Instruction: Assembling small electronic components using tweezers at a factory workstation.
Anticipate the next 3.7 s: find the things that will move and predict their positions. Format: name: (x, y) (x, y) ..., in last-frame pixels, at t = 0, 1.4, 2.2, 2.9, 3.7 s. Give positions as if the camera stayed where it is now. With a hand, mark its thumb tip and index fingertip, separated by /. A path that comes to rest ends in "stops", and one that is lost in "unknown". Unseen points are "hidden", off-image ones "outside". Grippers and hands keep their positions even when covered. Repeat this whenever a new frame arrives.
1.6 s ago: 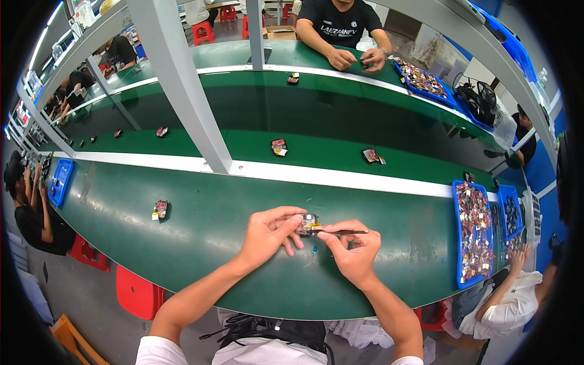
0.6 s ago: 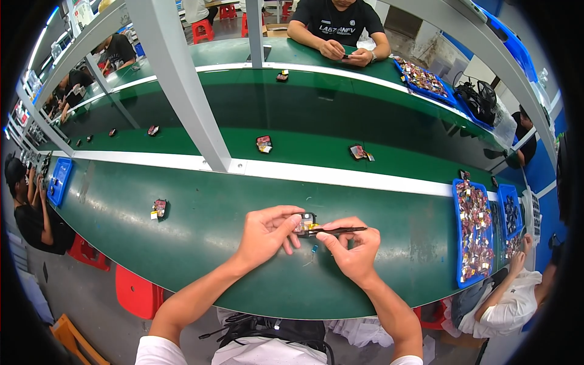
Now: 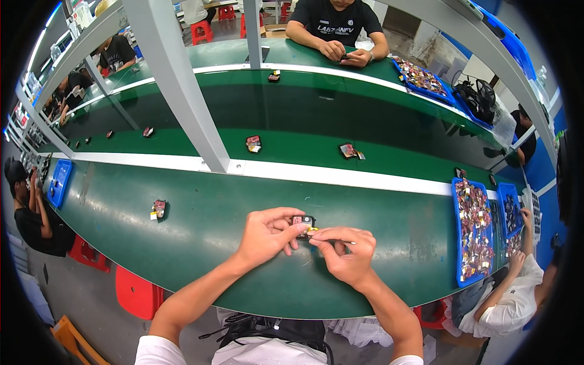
black tweezers: (332, 240) (336, 227) (336, 220) (333, 224) (339, 221)
small black electronic module: (304, 226) (251, 135) stops
small black electronic module: (348, 151) (328, 152) (295, 225) (298, 226) (302, 223)
left hand: (301, 226)/(304, 216) (326, 145)/(317, 142) (291, 214)/(293, 208) (295, 217)/(295, 212) (298, 218)/(299, 213)
right hand: (316, 238)/(319, 236) (323, 226)/(328, 221) (324, 224)/(329, 219) (319, 229)/(325, 223) (323, 224)/(327, 218)

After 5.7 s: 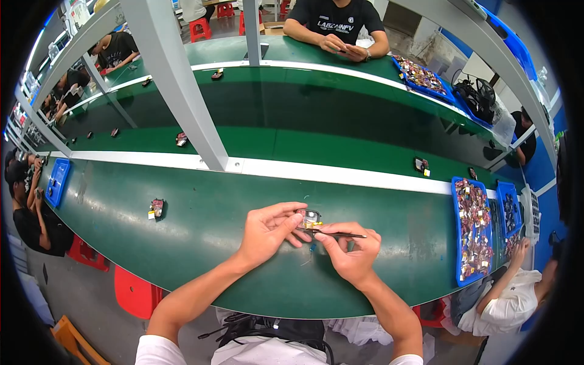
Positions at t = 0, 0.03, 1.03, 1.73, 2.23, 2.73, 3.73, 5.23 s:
black tweezers: (337, 234) (337, 234) (335, 230) (334, 232) (332, 228) (330, 228) (337, 221) (338, 220)
small black electronic module: (310, 221) (310, 221) (307, 204) (268, 140) stops
small black electronic module: (157, 208) (157, 208) (157, 208) (157, 208) (157, 208) (162, 211) (303, 215) (307, 218)
left hand: (298, 216)/(306, 205) (299, 217)/(306, 205) (303, 196)/(304, 189) (227, 216)/(230, 211) (156, 199)/(159, 188) (164, 210)/(166, 200) (294, 214)/(297, 204) (299, 222)/(303, 207)

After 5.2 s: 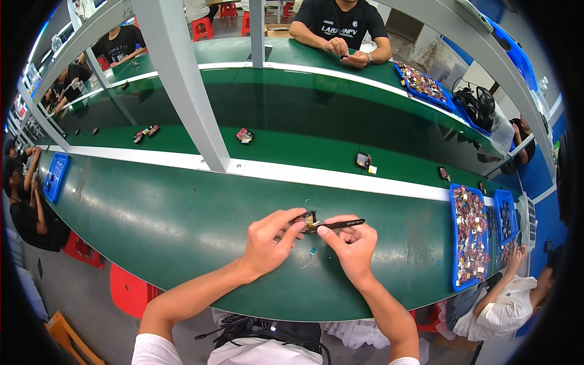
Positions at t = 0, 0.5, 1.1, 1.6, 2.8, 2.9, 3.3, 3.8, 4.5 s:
black tweezers: (338, 224) (337, 224) (338, 228) (339, 224) (338, 235) (339, 237) (339, 233) (334, 238) (330, 242)
right hand: (322, 228)/(327, 222) (324, 230)/(326, 223) (323, 229)/(328, 224) (322, 229)/(327, 222) (321, 234)/(326, 230) (320, 234)/(325, 230) (320, 234)/(326, 229) (318, 239)/(321, 234) (316, 241)/(318, 241)

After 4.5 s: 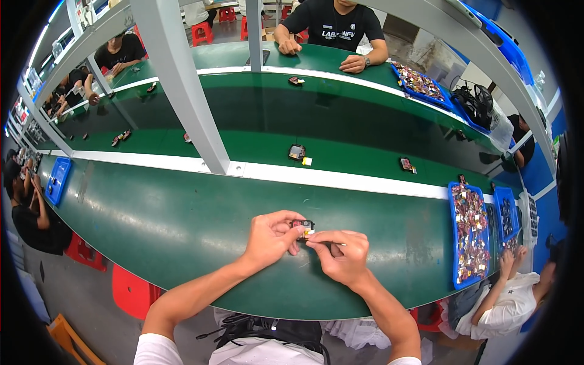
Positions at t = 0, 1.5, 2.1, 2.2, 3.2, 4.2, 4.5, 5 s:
black tweezers: (328, 242) (332, 225) (336, 222) (336, 222) (341, 221) (341, 232) stops
small black electronic module: (304, 230) hidden (228, 136) stops
small black electronic module: (297, 152) (270, 155) (300, 222) (299, 222) (306, 222) (312, 224) stops
left hand: (302, 227)/(304, 220) (271, 151)/(266, 146) (295, 211)/(293, 209) (297, 213)/(294, 212) (301, 219)/(304, 210) (302, 220)/(308, 209) stops
right hand: (314, 240)/(315, 240) (320, 227)/(325, 220) (322, 225)/(327, 220) (321, 226)/(326, 221) (326, 224)/(331, 218) (321, 231)/(327, 227) stops

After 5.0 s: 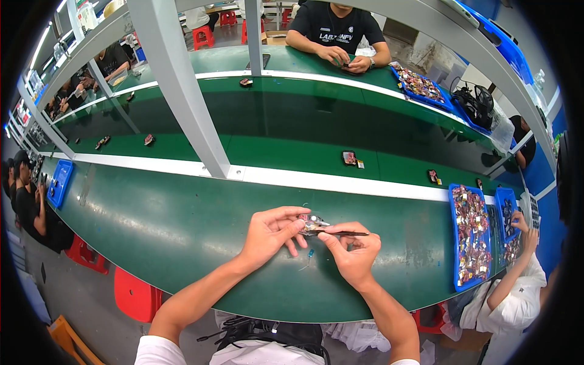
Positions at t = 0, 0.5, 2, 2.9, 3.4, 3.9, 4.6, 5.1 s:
black tweezers: (341, 234) (339, 235) (327, 247) (329, 236) (336, 229) (331, 227) (334, 224) (337, 226)
small black electronic module: (312, 225) (309, 225) (307, 228) (244, 143) stops
small black electronic module: (349, 158) (349, 158) (349, 158) (349, 158) (315, 171) (296, 232) (295, 230) (299, 228)
left hand: (302, 222)/(308, 211) (301, 222)/(305, 215) (303, 228)/(304, 218) (302, 147)/(300, 141) (297, 162)/(290, 160) (296, 219)/(292, 214) (300, 223)/(295, 215) (300, 222)/(300, 215)
right hand: (323, 233)/(327, 228) (321, 236)/(327, 232) (317, 247)/(314, 246) (319, 234)/(323, 231) (321, 231)/(326, 223) (318, 229)/(323, 223) (320, 228)/(325, 223) (324, 230)/(328, 222)

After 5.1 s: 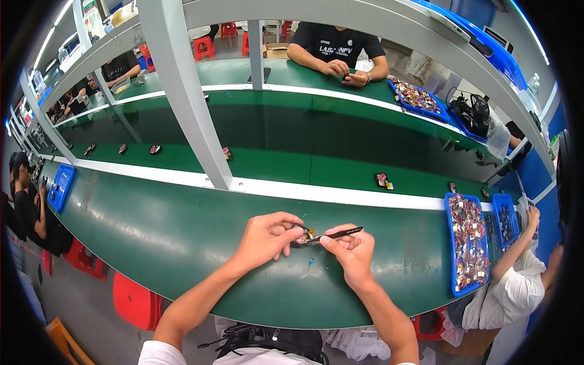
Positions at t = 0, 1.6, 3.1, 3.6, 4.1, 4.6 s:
small black electronic module: (301, 235) (309, 231) (267, 147) (255, 149) stops
small black electronic module: (381, 180) (381, 180) (381, 180) (348, 178) (317, 205) (307, 230)
left hand: (300, 231)/(300, 225) (301, 231)/(306, 220) (268, 142)/(257, 139) (333, 170)/(333, 165) (304, 195)/(303, 189) (297, 225)/(297, 220)

